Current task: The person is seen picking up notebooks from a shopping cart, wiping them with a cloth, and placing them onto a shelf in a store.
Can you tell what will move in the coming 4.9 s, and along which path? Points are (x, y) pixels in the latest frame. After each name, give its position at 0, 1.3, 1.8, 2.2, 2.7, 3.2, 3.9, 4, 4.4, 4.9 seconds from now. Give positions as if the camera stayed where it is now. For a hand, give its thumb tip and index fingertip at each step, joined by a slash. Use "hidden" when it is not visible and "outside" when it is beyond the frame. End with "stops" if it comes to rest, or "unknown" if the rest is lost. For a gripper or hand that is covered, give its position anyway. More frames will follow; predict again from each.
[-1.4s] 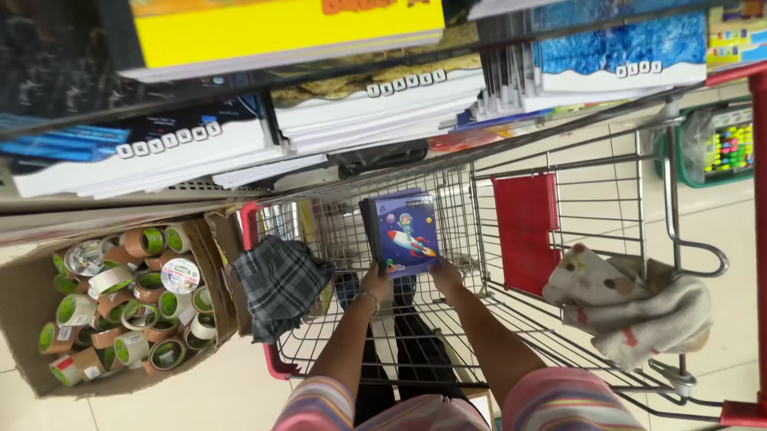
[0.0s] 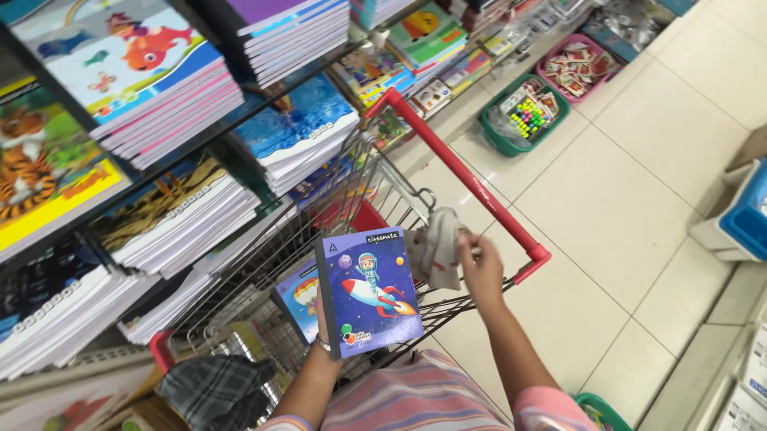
purple rocket astronaut notebook: (369, 292) (265, 339) (268, 345) (243, 343) (236, 344) (256, 371) (269, 349) (250, 347) (233, 368) (264, 354)
beige patterned wiping cloth: (439, 249) (291, 334) (339, 301) (286, 320) (258, 354) (308, 315) (256, 278) (253, 281) (222, 341) (251, 385)
left hand: (328, 270)/(361, 260) (198, 373)/(247, 338) (219, 364)/(256, 339) (188, 364)/(238, 331) (167, 401)/(223, 339) (179, 423)/(210, 354) (250, 358)/(266, 339) (202, 362)/(230, 338) (217, 366)/(238, 348) (216, 365)/(239, 336)
right hand: (458, 241)/(463, 244) (256, 415)/(220, 400) (278, 288)/(276, 277) (271, 422)/(231, 410) (247, 412)/(233, 383) (259, 274)/(263, 285) (246, 267)/(264, 275) (252, 274)/(269, 277) (238, 394)/(247, 369) (230, 352)/(208, 315)

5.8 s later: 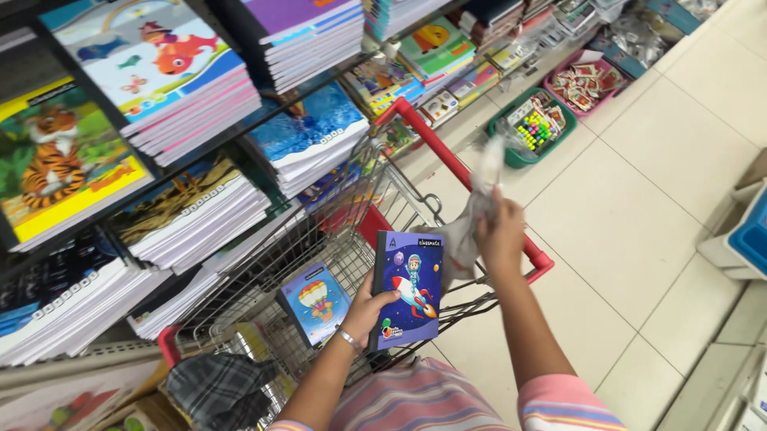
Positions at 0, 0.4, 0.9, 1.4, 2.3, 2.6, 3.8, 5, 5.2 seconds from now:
purple rocket astronaut notebook: (406, 291) (395, 295) (165, 287) (101, 172) (87, 144) (78, 147) (84, 172) stops
blue hot-air balloon notebook: (315, 304) (315, 304) (315, 304) (315, 304) (315, 304) (315, 304) (344, 312) (382, 312) (355, 314)
beige patterned wiping cloth: (467, 221) (448, 257) (455, 242) (455, 242) (455, 242) (455, 242) (455, 242) (455, 248) (434, 257)
left hand: (398, 294)/(390, 262) (382, 298)/(374, 268) (163, 287)/(164, 265) (133, 233)/(93, 220) (127, 208)/(113, 203) (121, 214)/(103, 206) (337, 348)/(326, 341) (334, 305)/(358, 288) (303, 316)/(341, 294)
right hand: (484, 212)/(498, 194) (461, 238)/(468, 217) (284, 268)/(274, 257) (212, 168)/(222, 141) (207, 160)/(210, 148) (208, 164)/(217, 146) (375, 320)/(380, 319) (486, 208)/(478, 208) (456, 234)/(445, 229)

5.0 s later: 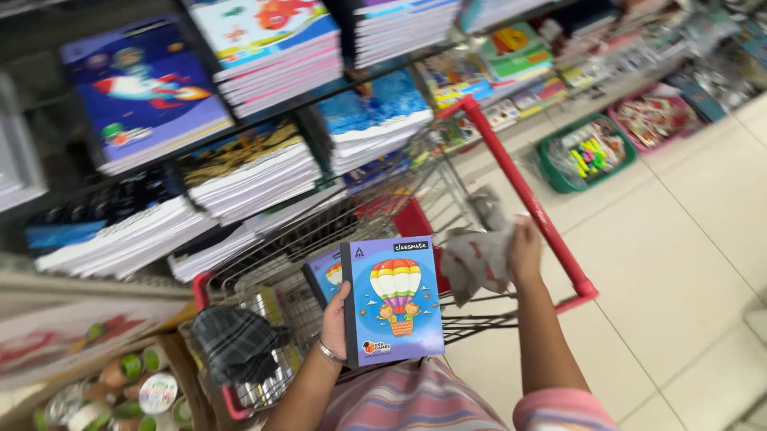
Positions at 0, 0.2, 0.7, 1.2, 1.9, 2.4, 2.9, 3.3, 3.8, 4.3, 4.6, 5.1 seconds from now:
blue hot-air balloon notebook: (393, 300) (363, 298) (291, 326) (293, 327) (277, 292) (312, 310) (315, 314) (313, 308) (298, 316) (288, 292) (313, 328) (334, 324)
beige patterned wiping cloth: (479, 255) (460, 255) (331, 262) (334, 299) (309, 322) (321, 256) (360, 290) (345, 235) (359, 274) (354, 290) (336, 247) (339, 257)
left hand: (349, 283)/(375, 272) (316, 286)/(357, 274) (257, 320)/(304, 288) (258, 323)/(313, 309) (228, 322)/(261, 294) (282, 353)/(296, 303) (310, 357)/(309, 299) (309, 327)/(314, 313) (274, 321)/(294, 301) (229, 317)/(280, 281) (258, 317)/(313, 290) (278, 312)/(329, 297)
right hand: (519, 221)/(511, 220) (484, 239)/(473, 233) (303, 279)/(299, 240) (293, 260)/(290, 223) (302, 404)/(266, 344) (316, 272)/(304, 235) (316, 242)/(322, 255) (338, 230)/(341, 241) (333, 325)/(336, 313) (320, 365)/(302, 358) (271, 295)/(258, 264) (316, 294)/(295, 271)

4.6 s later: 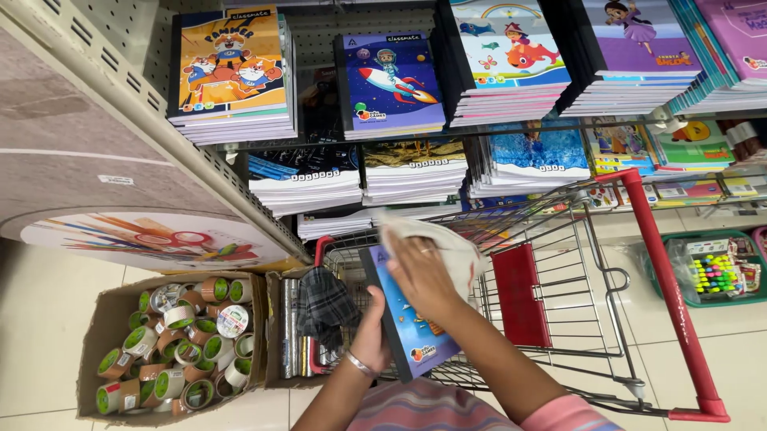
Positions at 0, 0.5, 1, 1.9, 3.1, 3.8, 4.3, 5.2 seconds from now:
blue hot-air balloon notebook: (407, 314) (421, 318) (520, 347) (535, 314) (390, 106) stops
blue hot-air balloon notebook: hidden hidden (419, 290) (419, 290) (419, 290) (419, 290) (413, 290) (434, 284)
beige patterned wiping cloth: (437, 251) (428, 263) (570, 292) (561, 314) hidden (556, 305) stops
left hand: (363, 284)/(410, 281) (373, 288)/(418, 294) (510, 340)/(512, 329) (510, 297)/(510, 287) (356, 150)/(347, 133) (395, 230)/(374, 201) (404, 325)/(387, 313) (409, 275)/(426, 276)
right hand: (386, 269)/(383, 239) (415, 285)/(404, 258) (653, 302)/(656, 289) (604, 315)/(601, 299) (410, 143)/(445, 119) (419, 222)/(438, 194) (434, 318)/(447, 311) (454, 319)/(447, 312)

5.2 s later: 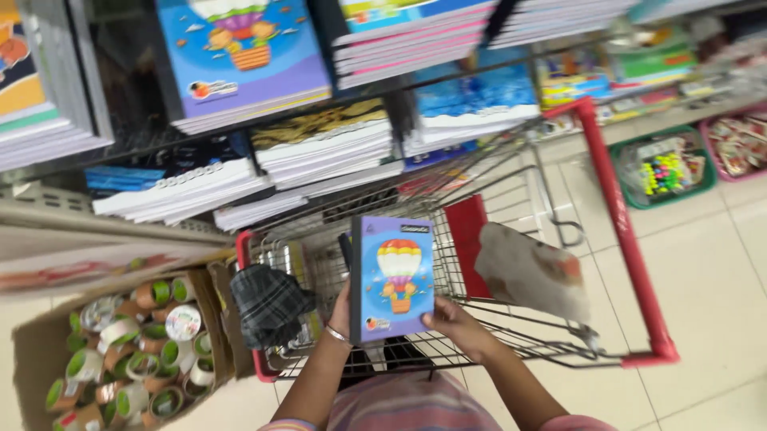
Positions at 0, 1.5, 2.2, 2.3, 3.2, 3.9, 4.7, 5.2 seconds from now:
blue hot-air balloon notebook: (393, 278) (404, 335) (375, 338) (370, 332) (355, 342) (389, 348) (389, 346) (389, 339)
beige patterned wiping cloth: (535, 272) (410, 275) (446, 334) (446, 336) (380, 291) (418, 321) (419, 292) (409, 286)
left hand: (361, 269)/(383, 264) (344, 296)/(389, 272) (304, 297)/(368, 278) (301, 290)/(359, 273) (303, 307)/(350, 286) (365, 345)/(389, 303) (383, 340)/(386, 311) (381, 338)/(388, 327)
right hand: (421, 317)/(414, 304) (395, 327)/(375, 296) (416, 274)/(421, 238) (424, 279)/(423, 249) (366, 333)/(358, 329) (388, 264)/(385, 226) (418, 271)/(410, 275) (389, 282)/(393, 282)

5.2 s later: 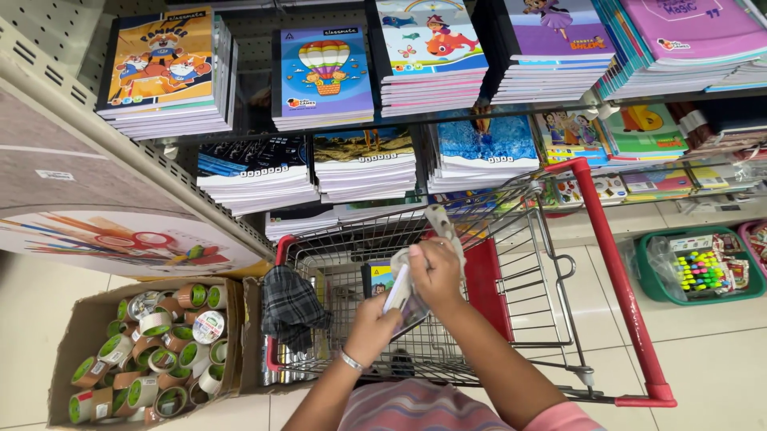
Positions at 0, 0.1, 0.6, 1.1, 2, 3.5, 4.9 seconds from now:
blue hot-air balloon notebook: (405, 299) (405, 301) (390, 314) (389, 284) (397, 307) (433, 277) (361, 87)
beige patterned wiping cloth: (425, 249) (436, 242) (430, 248) (418, 315) (437, 286) (566, 337) hidden
left hand: (397, 315)/(404, 310) (392, 319)/(400, 311) (366, 295)/(405, 297) (335, 285)/(385, 290) (373, 329)/(385, 304) (402, 297)/(418, 276) (327, 135)/(315, 118)
right hand: (410, 247)/(413, 255) (423, 245)/(426, 255) (468, 243)/(451, 256) (366, 334)/(357, 321) (441, 248)/(442, 249) (475, 315)/(465, 305) (391, 135)/(391, 110)

